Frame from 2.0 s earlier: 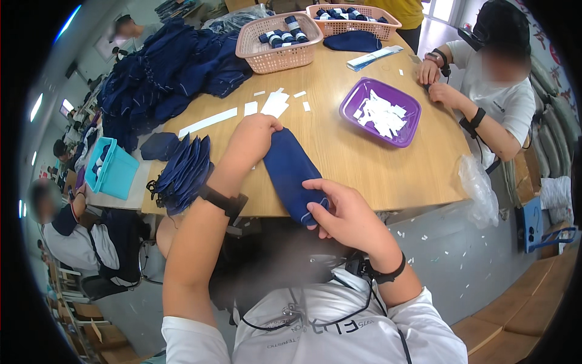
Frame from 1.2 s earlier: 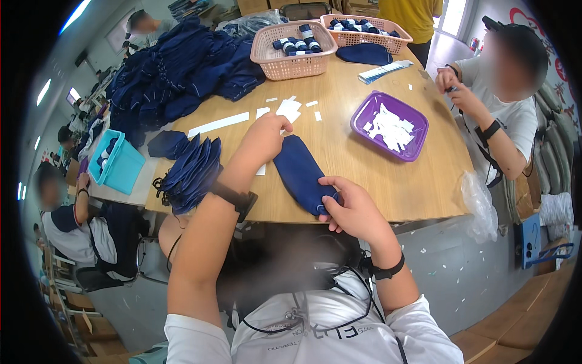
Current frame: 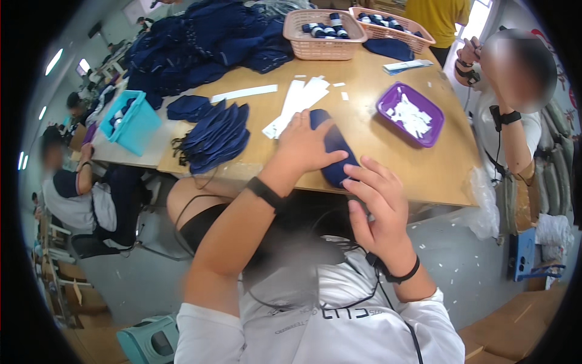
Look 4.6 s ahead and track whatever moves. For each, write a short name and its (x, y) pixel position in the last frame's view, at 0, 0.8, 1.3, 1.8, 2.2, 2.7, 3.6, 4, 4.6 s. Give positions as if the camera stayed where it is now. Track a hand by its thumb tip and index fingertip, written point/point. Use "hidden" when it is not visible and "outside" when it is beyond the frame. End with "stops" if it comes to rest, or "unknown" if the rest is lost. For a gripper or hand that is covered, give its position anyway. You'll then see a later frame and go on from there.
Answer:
navy blue sock: (335, 148) (329, 142) (329, 142) (329, 142) (329, 142) (329, 142) (329, 142) (339, 159) (322, 130)
navy satin eye mask: hidden (206, 103) (367, 179) (406, 161) (354, 180) (347, 170) (389, 158) (381, 160) (373, 159)
left hand: (339, 156)/(325, 120) (206, 112)/(197, 114) (352, 221)/(349, 205) (266, 243)/(275, 224) (337, 198)/(337, 176) (335, 197)/(343, 182) (369, 172)/(379, 170) (339, 136)/(347, 129) (313, 101)/(307, 91)
right hand: (347, 202)/(346, 179) (368, 183)/(365, 182) (390, 176)/(347, 148) (426, 133)/(403, 126) (355, 168)/(322, 163) (365, 169)/(340, 162) (401, 172)/(406, 152) (381, 199)/(387, 183) (370, 199)/(378, 181)

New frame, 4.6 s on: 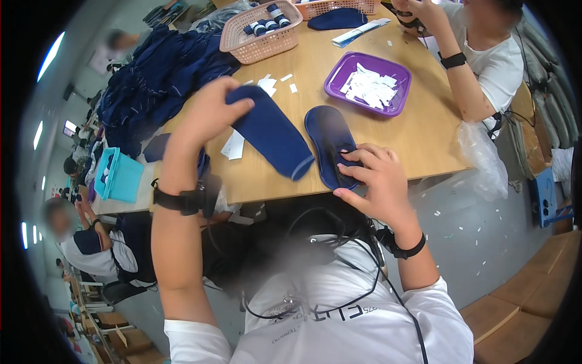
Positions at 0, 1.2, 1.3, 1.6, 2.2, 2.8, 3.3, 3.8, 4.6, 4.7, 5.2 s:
navy blue sock: (273, 133) (288, 158) (289, 160) (288, 141) (276, 141) (262, 170) (279, 145) (249, 133) (281, 149) (282, 148) (275, 149)
navy satin eye mask: (333, 147) (331, 148) (331, 148) (334, 146) (337, 147) (314, 140) (293, 152) (281, 155) stops
left hand: (251, 109)/(244, 100) (285, 180)/(284, 164) (288, 186)/(286, 171) (280, 126)/(274, 110) (327, 189)/(303, 143) (288, 177)/(287, 170) (292, 162)/(291, 141) (253, 151)/(249, 137) (287, 175)/(284, 149) (288, 176)/(285, 149) (293, 184)/(291, 157)
right hand: (340, 192)/(345, 169) (342, 192)/(348, 170) (341, 192)/(347, 170) (343, 191)/(348, 169) (356, 191)/(359, 168) (336, 174)/(337, 161) (301, 200)/(299, 178) (296, 198)/(292, 175) (302, 195)/(308, 177) stops

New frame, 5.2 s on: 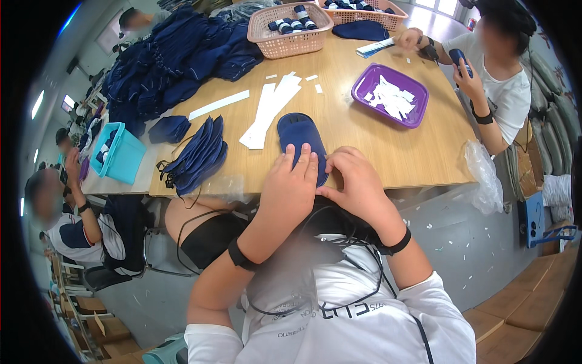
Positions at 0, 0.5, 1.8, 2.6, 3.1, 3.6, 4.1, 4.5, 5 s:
navy blue sock: (303, 144) (303, 147) (308, 165) (308, 156) hidden hidden hidden hidden hidden
navy satin eye mask: (303, 147) (302, 149) (306, 157) (305, 148) (309, 146) (313, 142) (312, 137) (313, 149) (315, 157)
left hand: (310, 181)/(313, 154) (309, 189)/(314, 162) (308, 187)/(306, 175) (305, 168)/(303, 155) (302, 138)/(297, 141) (304, 128)/(298, 136) (304, 121)/(300, 128) (305, 138)/(298, 141) (310, 173)/(306, 153)
right hand: (322, 192)/(332, 172) (328, 194)/(328, 170) (319, 186)/(322, 170) (312, 147)/(316, 150) (313, 141)/(317, 139) (310, 127)/(317, 128) (308, 123)/(312, 122) (311, 132)/(308, 129) (309, 140)/(311, 137)

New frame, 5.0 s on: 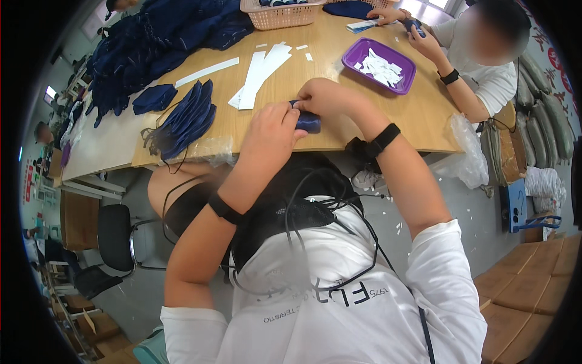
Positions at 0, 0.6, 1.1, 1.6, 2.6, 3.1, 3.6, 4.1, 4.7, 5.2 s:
navy satin eye mask: (305, 120) (306, 117) (314, 107) (310, 110) (323, 122) (343, 111) (347, 112) (353, 108) (362, 107) (350, 126)
white paper band with blue pattern: hidden hidden hidden hidden hidden (266, 73) (284, 94) (309, 107) (290, 120) (307, 114)
left hand: (300, 135)/(296, 114) (295, 100)/(290, 107) (302, 96)/(292, 104) (302, 102)/(287, 104) (297, 126)/(289, 110) (248, 111)/(250, 102) (250, 99)/(258, 94) (294, 144)/(301, 128) (329, 157)/(332, 116) (310, 155)/(313, 126)
right hand: (298, 104)/(300, 103) (297, 103)/(298, 107) (306, 118)/(306, 112) (305, 121)/(309, 113) (333, 107)/(331, 116) (359, 95)/(347, 111) (361, 97)/(349, 111) (373, 95)/(358, 106) (380, 95)/(365, 103) (356, 123)/(359, 117)

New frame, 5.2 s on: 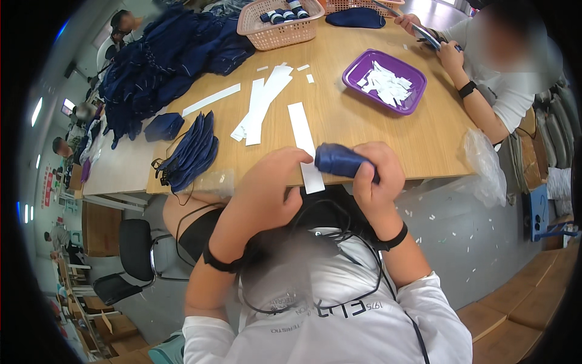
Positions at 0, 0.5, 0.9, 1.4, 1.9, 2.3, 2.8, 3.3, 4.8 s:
navy satin eye mask: (346, 162) (292, 191) (280, 192) (286, 198) (335, 192) (364, 163) (340, 151) (283, 170) (260, 151)
white paper band with blue pattern: (305, 146) (300, 138) (300, 138) (300, 138) (300, 138) (304, 145) (309, 192) (285, 190) (273, 180)
left hand: (306, 192)/(309, 162) (285, 165)/(308, 175) (276, 190)/(279, 175) (294, 202)/(287, 179) (333, 202)/(326, 169) (300, 196)/(321, 166) (287, 175)/(293, 174) (284, 190)/(254, 170) (219, 183)/(287, 232)
right hand: (351, 159)/(356, 150) (300, 204)/(304, 179) (280, 214)/(280, 187) (299, 214)/(294, 164) (342, 198)/(325, 171) (374, 169)/(360, 146) (335, 165)/(337, 133) (285, 186)/(281, 142) (262, 157)/(261, 128)

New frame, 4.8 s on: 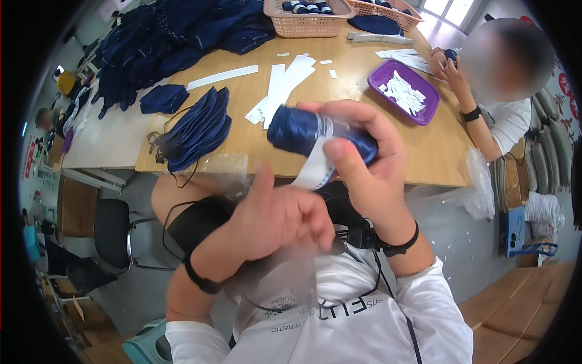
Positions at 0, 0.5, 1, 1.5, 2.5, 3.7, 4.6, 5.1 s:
navy satin eye mask: (321, 135) (295, 204) (312, 182) (314, 183) (323, 188) (335, 204) (335, 201) (332, 198)
white paper band with blue pattern: (315, 167) (300, 146) (313, 165) (306, 205) (314, 188) (323, 210) (323, 205) (321, 204)
left hand: (265, 162)/(321, 224) (295, 160)/(299, 175) (320, 199)/(319, 163) (313, 184)/(310, 171) (310, 199)/(313, 170) (326, 226)/(324, 198) (317, 215)/(327, 198) (299, 192)/(322, 184)
right hand: (327, 140)/(321, 111) (302, 217)/(296, 196) (316, 181)/(314, 170) (314, 197)/(324, 155) (309, 224)/(335, 169) (313, 244)/(323, 182) (315, 234)/(327, 183) (310, 224)/(320, 179)

